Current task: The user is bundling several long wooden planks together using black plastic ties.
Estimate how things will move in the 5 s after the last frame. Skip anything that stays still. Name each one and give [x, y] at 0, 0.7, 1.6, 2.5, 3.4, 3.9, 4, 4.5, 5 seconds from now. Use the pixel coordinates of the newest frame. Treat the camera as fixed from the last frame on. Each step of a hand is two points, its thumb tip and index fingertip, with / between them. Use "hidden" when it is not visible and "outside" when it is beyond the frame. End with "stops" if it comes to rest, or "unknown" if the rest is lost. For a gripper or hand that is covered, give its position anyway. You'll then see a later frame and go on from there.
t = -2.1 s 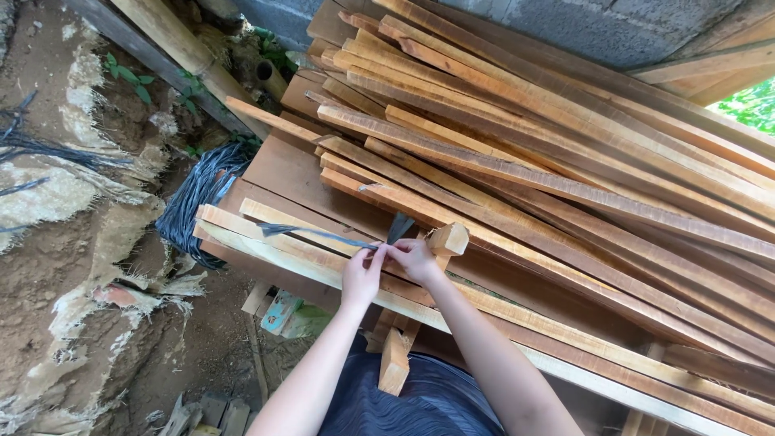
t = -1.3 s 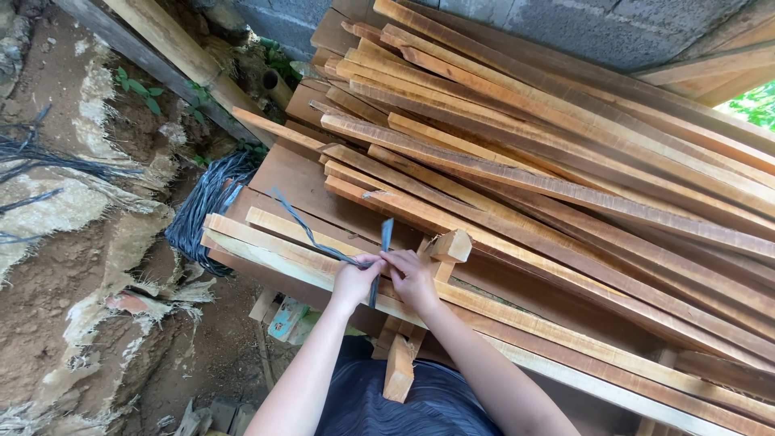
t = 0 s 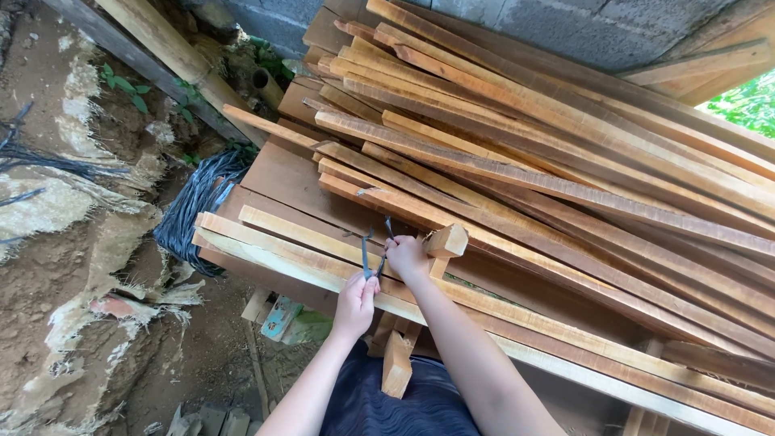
black plastic tie: [373, 271] [363, 284] [375, 255] [398, 268] [397, 258] [389, 257] [388, 256] [376, 266] [379, 257]
left hand: [373, 278]/[377, 295] [374, 285]/[362, 258] [383, 258]/[385, 258] [394, 269]/[385, 280] [402, 271]/[394, 274] [393, 265]/[392, 275] [391, 265]/[391, 275] [390, 272]/[386, 259] [390, 260]/[390, 276]

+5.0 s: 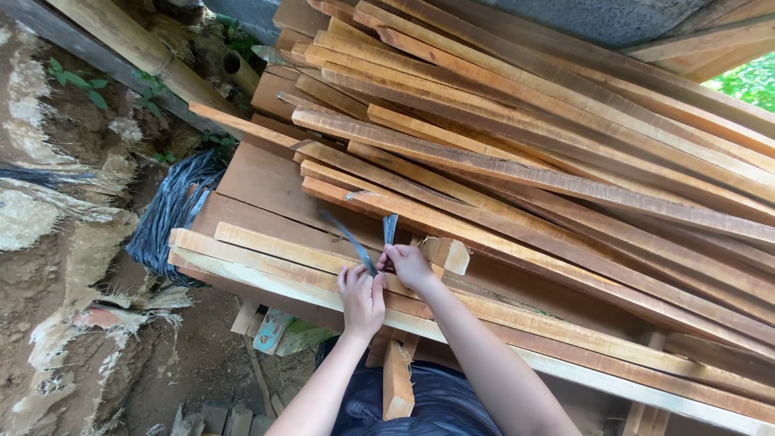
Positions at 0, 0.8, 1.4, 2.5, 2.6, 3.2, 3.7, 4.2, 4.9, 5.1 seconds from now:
left hand: [384, 273]/[385, 289] [380, 273]/[380, 290] [376, 250]/[377, 246] [375, 266]/[374, 266] [376, 269]/[375, 269] [378, 270]/[377, 269] [374, 267]/[378, 267] [356, 250]/[358, 255] [371, 253]/[343, 238] [378, 256]/[363, 258]
right hand: [383, 247]/[376, 260] [381, 239]/[375, 248] [375, 253]/[376, 268] [383, 270]/[371, 265] [382, 268]/[374, 267] [388, 275]/[389, 274] [391, 274]/[378, 272] [403, 292]/[399, 290] [394, 293]/[400, 291] [392, 298]/[399, 292]

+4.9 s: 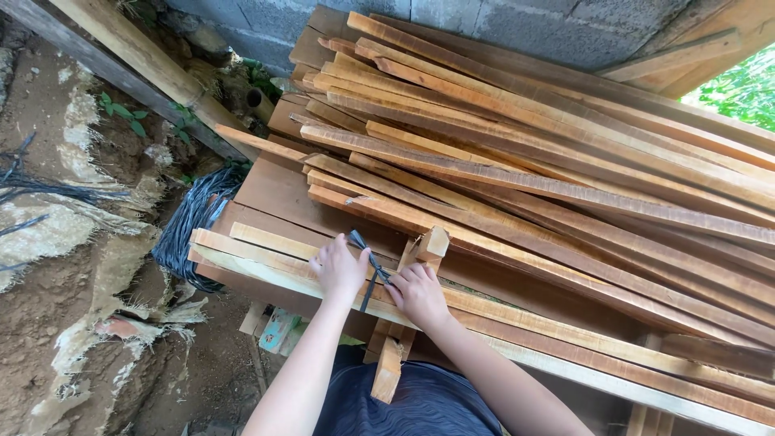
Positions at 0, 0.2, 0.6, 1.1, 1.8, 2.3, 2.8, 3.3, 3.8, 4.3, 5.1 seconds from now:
left hand: [367, 251]/[343, 238] [373, 253]/[360, 257] [371, 244]/[372, 256] [375, 238]/[378, 251] [373, 259]/[371, 259] [381, 264]/[379, 262] [380, 261]/[380, 261] [348, 281]/[305, 283] [344, 279]/[332, 299] [352, 292]/[351, 307] [186, 256]/[180, 246]
right hand: [387, 286]/[393, 284] [385, 291]/[392, 285] [379, 295]/[385, 290] [376, 299]/[389, 303] [381, 244]/[378, 253] [385, 231]/[380, 245] [390, 226]/[384, 239] [361, 266]/[367, 261] [342, 271]/[370, 270] [350, 267]/[363, 253] [140, 246]/[143, 241]

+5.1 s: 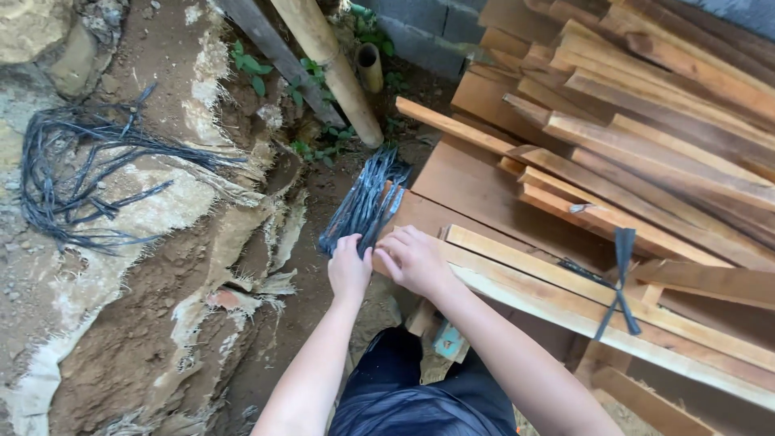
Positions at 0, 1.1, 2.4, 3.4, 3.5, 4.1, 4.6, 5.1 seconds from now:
black plastic tie: hidden [377, 231] outside outside outside outside outside outside
left hand: [369, 252]/[361, 239] [381, 230]/[389, 232] outside/[769, 403] outside outside outside outside outside
right hand: [379, 252]/[379, 247] [384, 267]/[377, 259] outside outside outside outside outside outside

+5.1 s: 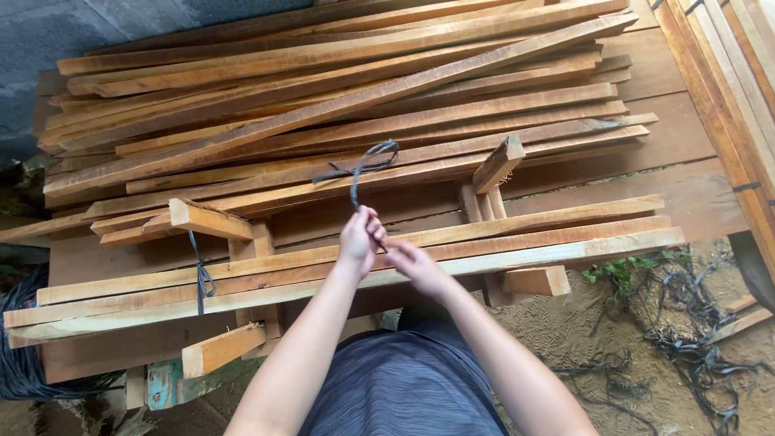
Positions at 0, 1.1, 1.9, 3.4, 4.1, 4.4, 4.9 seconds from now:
black plastic tie: [358, 203] [416, 257] [409, 259] [429, 224] [422, 213] [420, 205] [419, 219]
left hand: [361, 204]/[373, 215] [419, 257]/[425, 249] [427, 284]/[431, 280] [454, 226]/[425, 242] [447, 211]/[428, 219] [423, 193]/[430, 199] [438, 229]/[410, 238]
right hand: [389, 256]/[384, 244] [444, 332]/[429, 338] [423, 310]/[417, 306] [493, 307]/[484, 313] [490, 319]/[481, 326] stops

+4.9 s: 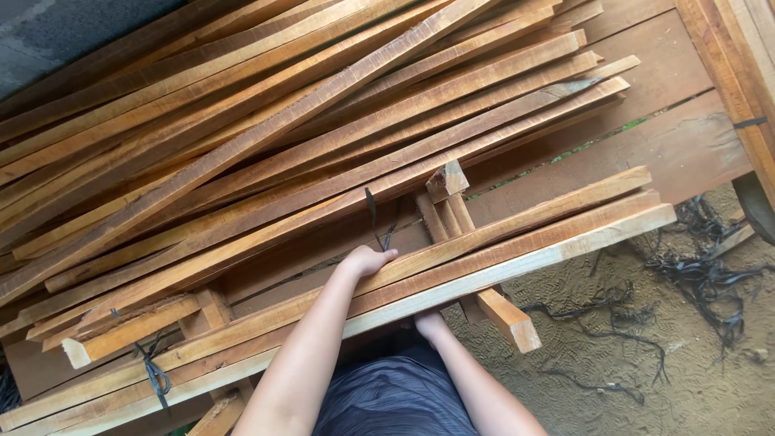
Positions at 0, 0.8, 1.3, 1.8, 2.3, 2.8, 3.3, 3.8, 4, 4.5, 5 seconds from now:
black plastic tie: [381, 240] [386, 226] [387, 250] [405, 295] [392, 256] [413, 271] [417, 260] [398, 260] [398, 257] [371, 255] [374, 248]
left hand: [401, 255]/[376, 262] [390, 204]/[394, 221] [393, 227]/[396, 252] [399, 270]/[408, 294] [381, 224]/[387, 248] [373, 224]/[390, 225] [380, 246]/[398, 261] [395, 254]/[399, 277] [397, 253]/[400, 274] [395, 278]/[392, 284] [373, 242]/[381, 246]
right hand: [472, 336]/[463, 340] [417, 318]/[412, 323] [419, 353]/[421, 364] [413, 262]/[408, 283] [396, 298]/[393, 289] [420, 309]/[405, 314] [418, 262]/[400, 269] [408, 230]/[396, 217] [399, 299]/[393, 290] [388, 276]/[396, 283] [388, 264]/[387, 277]

